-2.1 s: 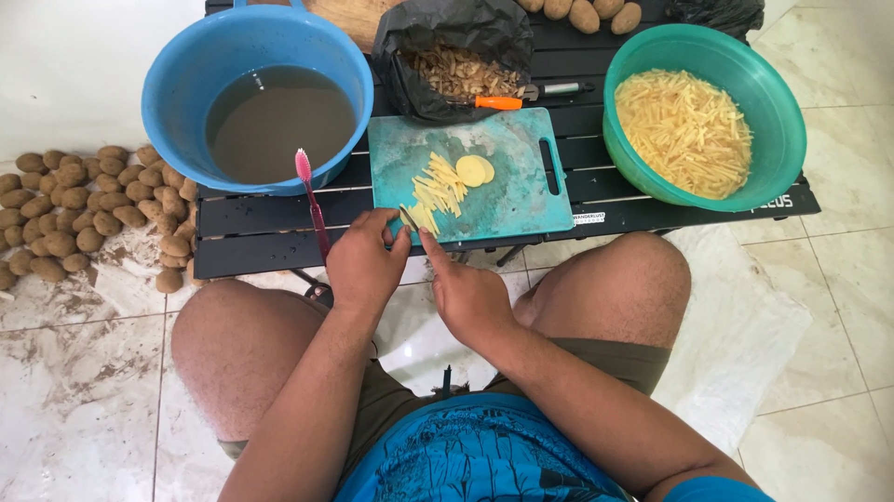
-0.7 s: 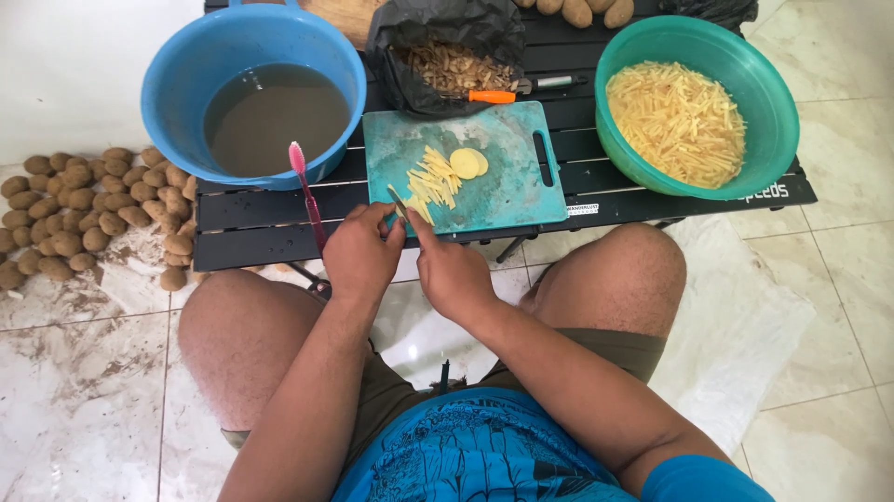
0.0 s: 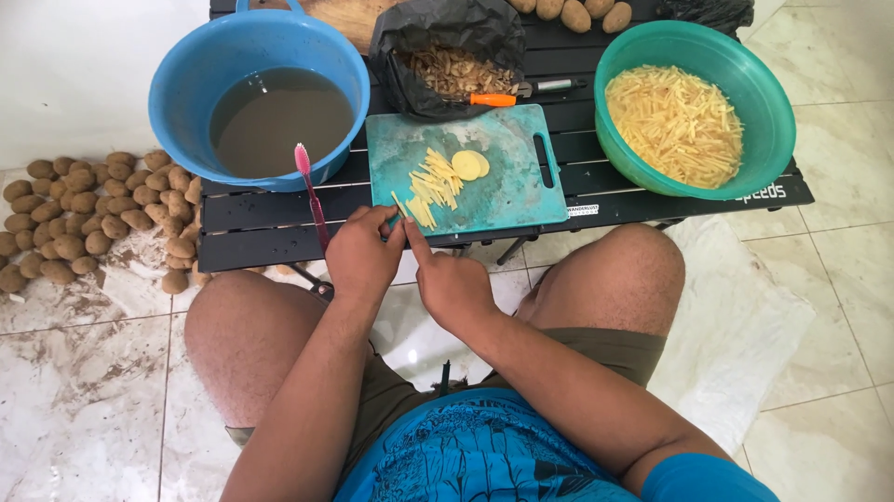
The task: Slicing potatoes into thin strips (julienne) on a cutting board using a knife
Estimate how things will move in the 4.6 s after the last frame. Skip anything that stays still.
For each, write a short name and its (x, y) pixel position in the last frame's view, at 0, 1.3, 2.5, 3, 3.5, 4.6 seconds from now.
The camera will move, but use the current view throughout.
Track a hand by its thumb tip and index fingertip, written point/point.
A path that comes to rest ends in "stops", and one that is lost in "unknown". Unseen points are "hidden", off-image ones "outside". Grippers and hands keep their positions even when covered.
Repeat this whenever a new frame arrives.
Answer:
small knife with yellow handle: (405, 219) (406, 218) (486, 190) (531, 124) (535, 121) (429, 188)
round potato slice: (467, 165) (467, 165) (467, 165) (467, 165) (478, 164) (399, 210)
left hand: (401, 227)/(397, 213) (398, 229)/(396, 217) (438, 209)/(424, 183) (453, 156)/(461, 135) (473, 175)/(471, 153) (390, 205)/(387, 197)
right hand: (427, 268)/(412, 226) (423, 248)/(411, 209) (506, 202)/(483, 180) (533, 137)/(523, 119) (540, 128)/(529, 115) (459, 230)/(440, 194)

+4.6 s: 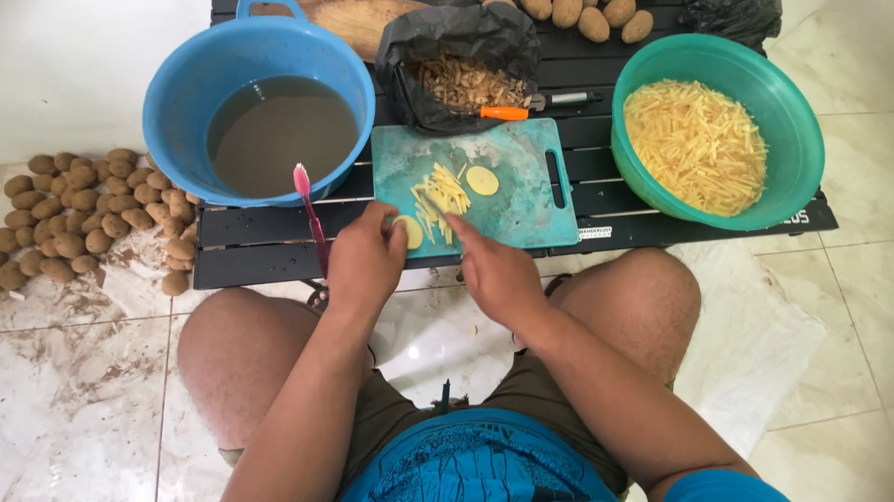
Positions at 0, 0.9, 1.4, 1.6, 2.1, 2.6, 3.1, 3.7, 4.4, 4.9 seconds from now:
small knife with yellow handle: (440, 212) (442, 230) (431, 243) (429, 243) (428, 241) (425, 233) (417, 228) (421, 234) stops
left hand: (398, 227)/(395, 217) (414, 251)/(395, 219) stops
right hand: (470, 257)/(451, 218) (471, 274)/(452, 233) (458, 290)/(438, 245) (454, 292)/(435, 246) (456, 290)/(437, 246) (452, 283)/(436, 238) (443, 276)/(426, 232) (447, 282)/(429, 238) stops

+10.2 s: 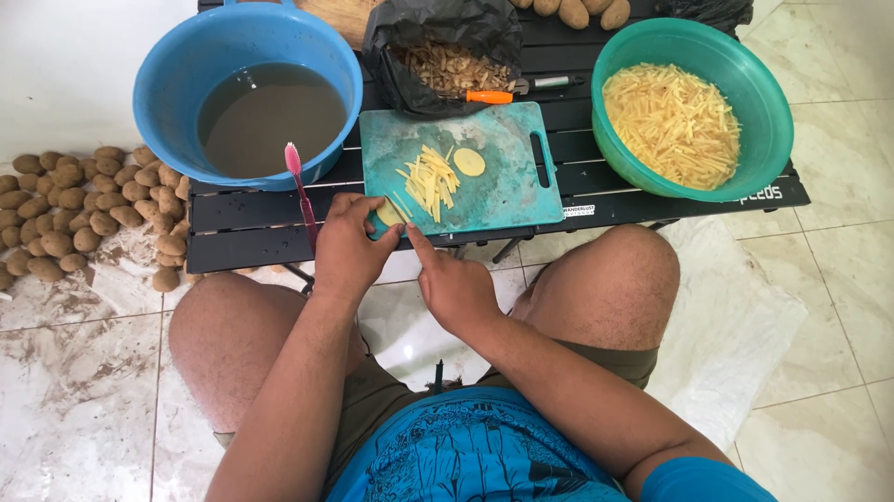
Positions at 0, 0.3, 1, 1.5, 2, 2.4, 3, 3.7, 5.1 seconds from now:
right hand: (428, 268)/(413, 226) (423, 259)/(410, 220) (428, 271)/(413, 227) (419, 257)/(404, 215) (429, 272)/(412, 228) (423, 267)/(405, 227) (434, 271)/(415, 231) (417, 253)/(402, 215) (428, 261)/(413, 221)

